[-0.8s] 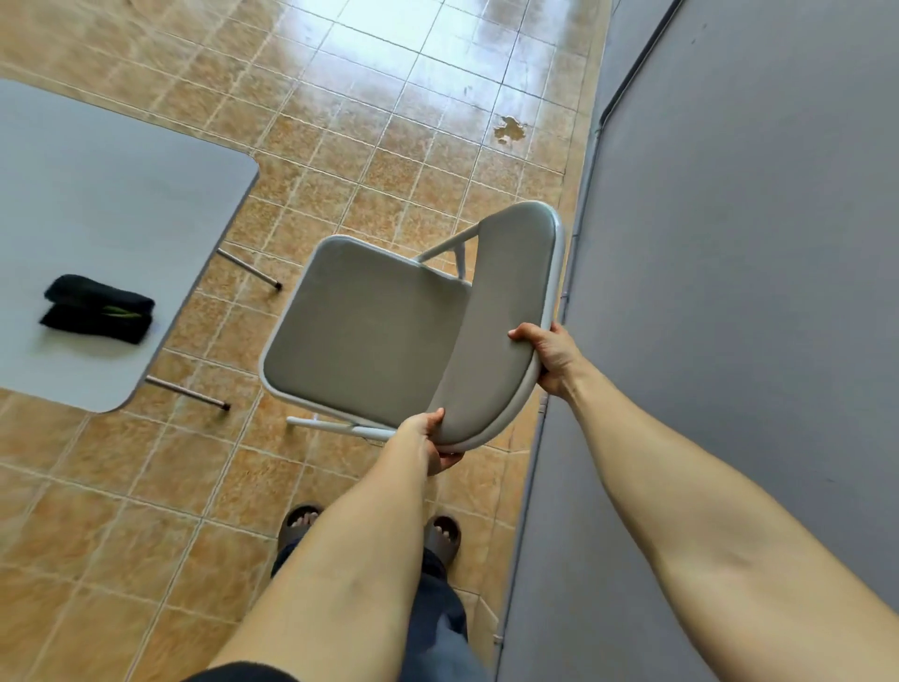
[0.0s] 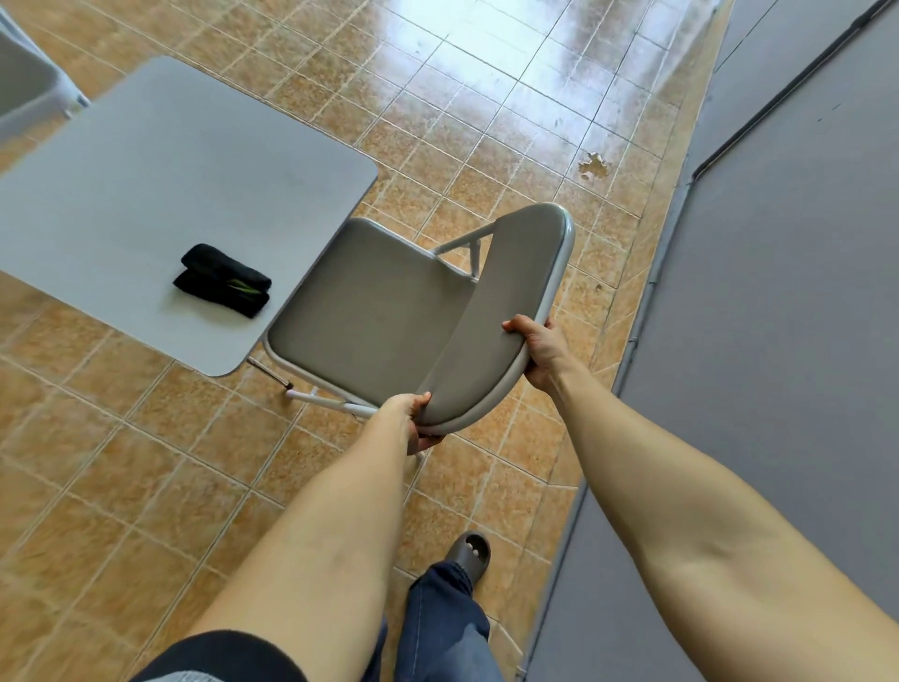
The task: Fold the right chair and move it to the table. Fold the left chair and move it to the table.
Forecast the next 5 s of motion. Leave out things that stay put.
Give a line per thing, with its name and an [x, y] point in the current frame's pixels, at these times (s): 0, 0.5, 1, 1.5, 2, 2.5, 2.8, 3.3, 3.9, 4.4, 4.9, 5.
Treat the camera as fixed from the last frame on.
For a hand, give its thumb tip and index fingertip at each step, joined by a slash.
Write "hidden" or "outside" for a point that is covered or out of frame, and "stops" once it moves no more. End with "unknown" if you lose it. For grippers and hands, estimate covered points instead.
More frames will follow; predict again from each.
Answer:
grey padded folding chair: [25, 77] [25, 77] [25, 77] [25, 77] [25, 77] [25, 77] [25, 77] [25, 77] [25, 77] outside outside outside
left hand: [442, 392]/[444, 410] [439, 398]/[428, 412] [395, 375]/[365, 361] outside outside outside outside outside outside outside outside outside
right hand: [502, 324]/[515, 313] [508, 323]/[523, 318] [488, 329]/[510, 267] [160, 283]/[187, 228] outside outside outside outside outside outside outside outside

